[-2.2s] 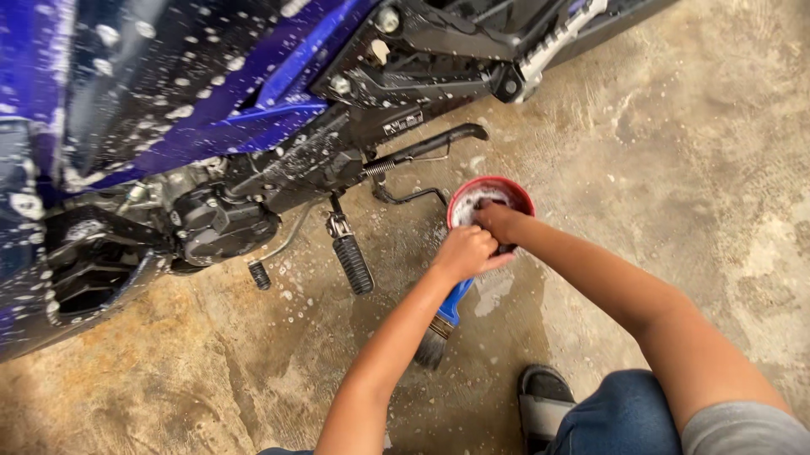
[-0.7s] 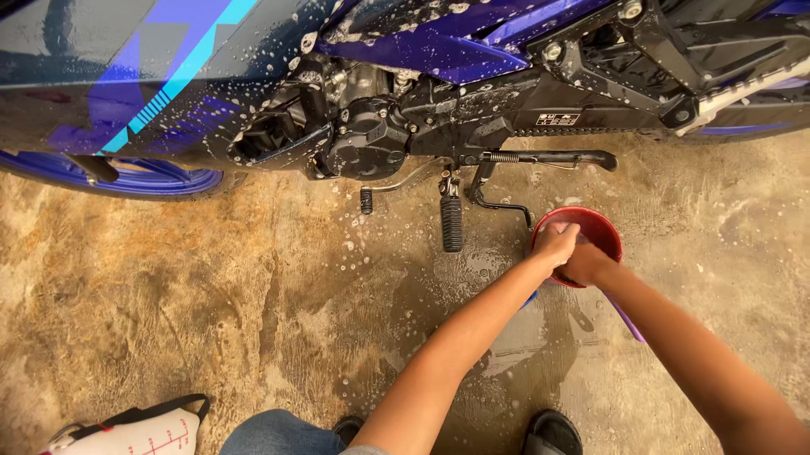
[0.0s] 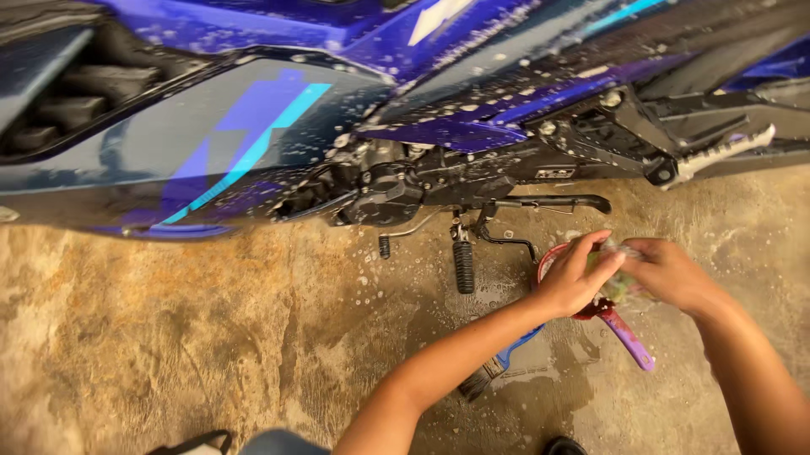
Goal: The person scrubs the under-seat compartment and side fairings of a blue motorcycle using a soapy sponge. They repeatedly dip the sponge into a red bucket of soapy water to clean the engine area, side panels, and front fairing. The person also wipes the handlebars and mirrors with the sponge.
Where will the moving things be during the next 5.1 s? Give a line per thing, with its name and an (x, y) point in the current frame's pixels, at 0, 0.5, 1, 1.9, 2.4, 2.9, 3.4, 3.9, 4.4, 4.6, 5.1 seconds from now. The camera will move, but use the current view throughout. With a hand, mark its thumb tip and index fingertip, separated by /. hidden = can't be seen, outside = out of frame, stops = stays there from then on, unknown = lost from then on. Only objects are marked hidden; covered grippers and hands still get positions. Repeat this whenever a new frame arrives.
yellow-green patterned wash cloth: (620, 270) (344, 114) (100, 1) (211, 9) outside (170, 35) outside (17, 114) outside outside outside
left hand: (611, 261)/(603, 236) (332, 125)/(332, 112) (52, 139)/outside (21, 128)/outside (50, 154)/outside (49, 199)/outside outside (20, 227)/outside outside outside outside
right hand: (616, 263)/(614, 264) (334, 183)/(372, 95) outside (235, 79)/(179, 9) outside (161, 55)/outside outside (47, 138)/(6, 109) outside outside outside

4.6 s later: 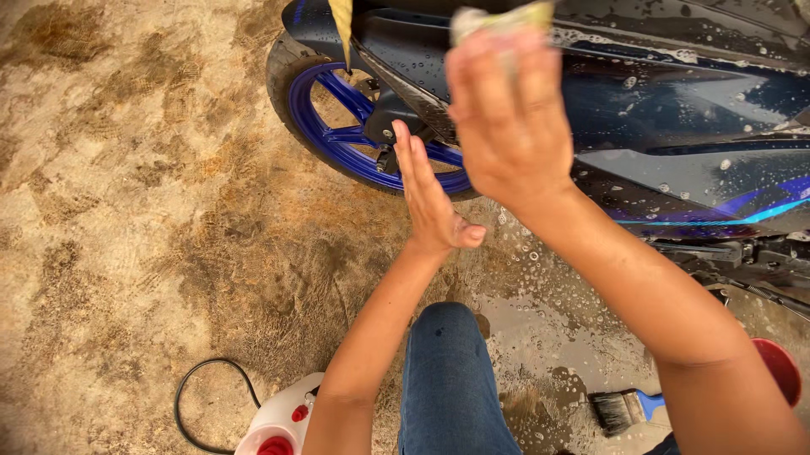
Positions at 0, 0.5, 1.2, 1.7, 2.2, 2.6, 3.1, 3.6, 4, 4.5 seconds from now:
yellow-green patterned wash cloth: (501, 28) (437, 51) (593, 182) (806, 226) (727, 202) outside (804, 41) (576, 41) outside outside
left hand: (487, 232)/(416, 139) (489, 236)/(419, 137) (533, 199)/(502, 135) (592, 205)/(591, 161) (594, 191)/(590, 140) (602, 171)/(580, 100) (600, 147)/(569, 77) (570, 110)/(528, 47) (610, 123)/(591, 43) (652, 129)/(658, 44)
right hand: (466, 121)/(478, 67) (446, 135)/(426, 86) (558, 213)/(575, 188) (747, 234)/(798, 215) (690, 218)/(736, 197) outside (755, 78)/(788, 34) (569, 87)/(603, 11) (771, 54)/outside outside

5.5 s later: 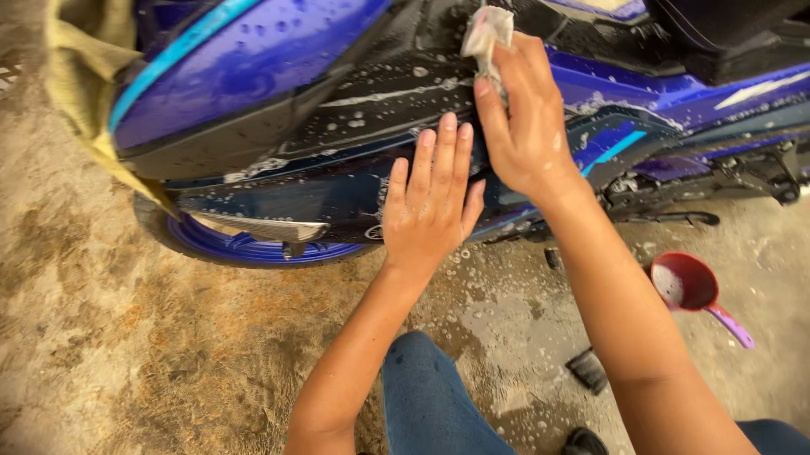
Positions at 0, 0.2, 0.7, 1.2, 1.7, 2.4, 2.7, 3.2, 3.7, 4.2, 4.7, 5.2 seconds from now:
yellow-green patterned wash cloth: (489, 40) (508, 143) (667, 254) (657, 274) (599, 308) (581, 327) (572, 336) (557, 351) (534, 334) (550, 355) outside outside
red dipper bucket with purple handle: (682, 282) (682, 282) (682, 282) (693, 274) (637, 308) (559, 350) stops
left hand: (477, 181)/(463, 131) (514, 206)/(497, 161) (650, 278)/(655, 258) (668, 297)/(668, 296) (624, 335)/(621, 338) (537, 343)/(532, 337) (535, 355)/(528, 343) (541, 336)/(536, 334) (536, 335)/(526, 343) (542, 356)/(529, 347) outside outside
right hand: (490, 84)/(487, 49) (521, 166)/(520, 125) (673, 263)/(678, 269) (645, 290)/(652, 271) (599, 325)/(595, 316) (532, 358)/(524, 335) (534, 364)/(528, 353) (545, 358)/(542, 345) (542, 359)/(531, 342) (549, 344)/(543, 338) outside/(475, 426) outside/(357, 448)

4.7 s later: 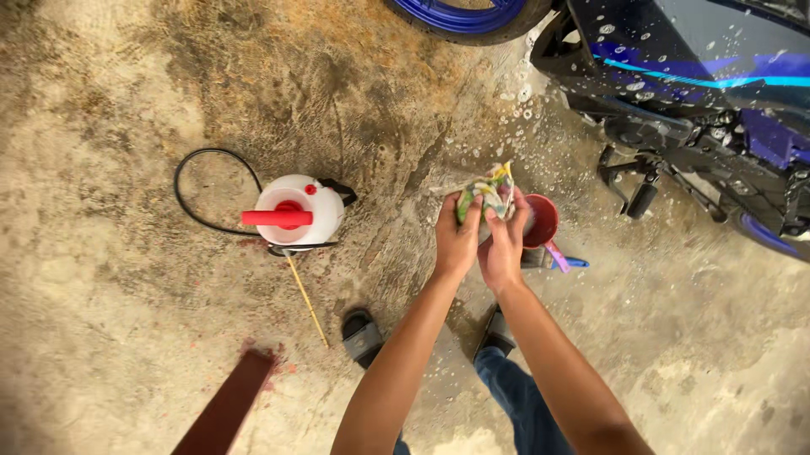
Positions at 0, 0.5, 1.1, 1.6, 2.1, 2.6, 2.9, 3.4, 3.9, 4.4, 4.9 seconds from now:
yellow-green patterned wash cloth: (487, 197) (539, 66) outside outside outside outside outside outside hidden outside outside
left hand: (477, 198)/(475, 195) (495, 98)/(499, 60) outside outside outside outside outside unknown
right hand: (492, 209)/(510, 184) (513, 100)/(568, 58) outside outside outside outside outside outside unknown

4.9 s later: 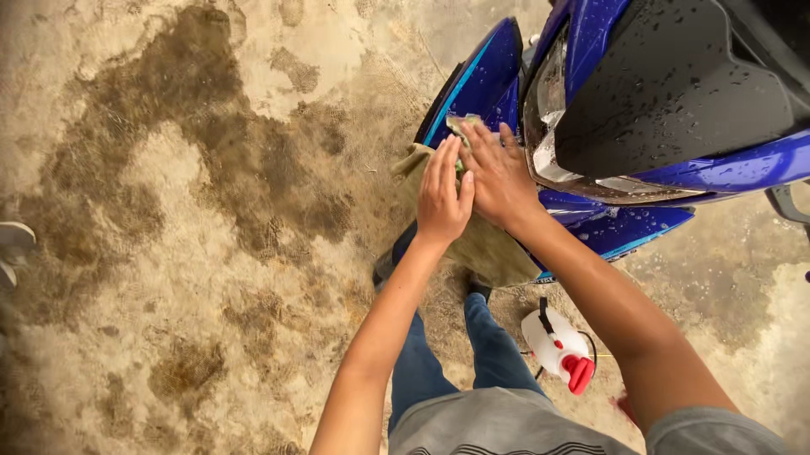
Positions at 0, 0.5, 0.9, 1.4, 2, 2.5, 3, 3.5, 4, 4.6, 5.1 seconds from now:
yellow-green patterned wash cloth: (464, 130) (450, 94) (490, 26) outside (477, 15) (428, 44) (705, 1) (630, 72) outside outside outside
left hand: (467, 171)/(455, 139) (448, 163)/(438, 128) (451, 147)/(451, 113) (405, 83)/(413, 57) (350, 33)/(369, 16) (407, 35)/(436, 14) outside outside outside outside outside
right hand: (466, 169)/(462, 131) (453, 140)/(450, 105) (469, 61)/(489, 27) (462, 38)/(477, 12) (449, 45)/(455, 31) (411, 63)/(440, 46) outside (602, 35)/(648, 60) outside outside outside

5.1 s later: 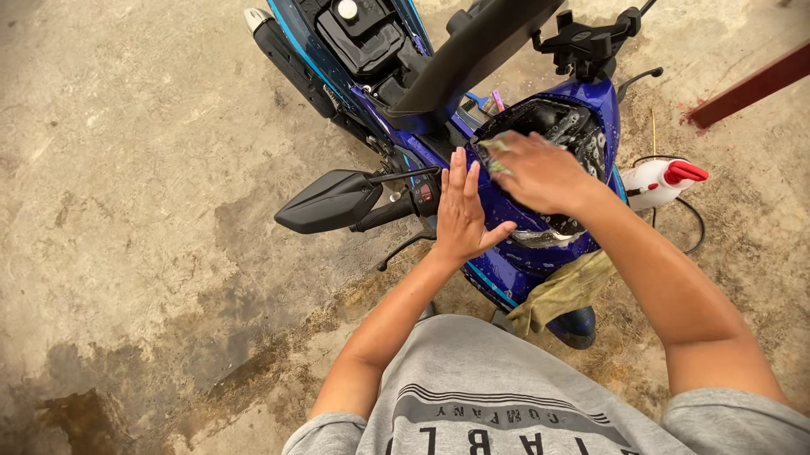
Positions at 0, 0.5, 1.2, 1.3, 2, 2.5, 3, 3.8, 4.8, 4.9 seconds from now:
yellow-green patterned wash cloth: (501, 154) (509, 180) (621, 166) (632, 128) (639, 150) (625, 95) (613, 188) (468, 220) (394, 203) (391, 203)
left hand: (517, 220)/(476, 159) (525, 219)/(497, 155) (570, 184)/(540, 139) (577, 180)/(547, 138) (584, 174)/(564, 140) (584, 176)/(568, 144) (551, 202)/(527, 170) (443, 244)/(406, 204) (413, 251)/(371, 206) (407, 250)/(361, 208)
right hand: (502, 176)/(498, 150) (510, 201)/(513, 173) (612, 169)/(625, 142) (619, 139)/(629, 114) (606, 191)/(618, 171) (628, 107)/(634, 84) (589, 204)/(604, 179) (457, 234)/(458, 217) (393, 227)/(389, 207) (383, 223)/(382, 202)

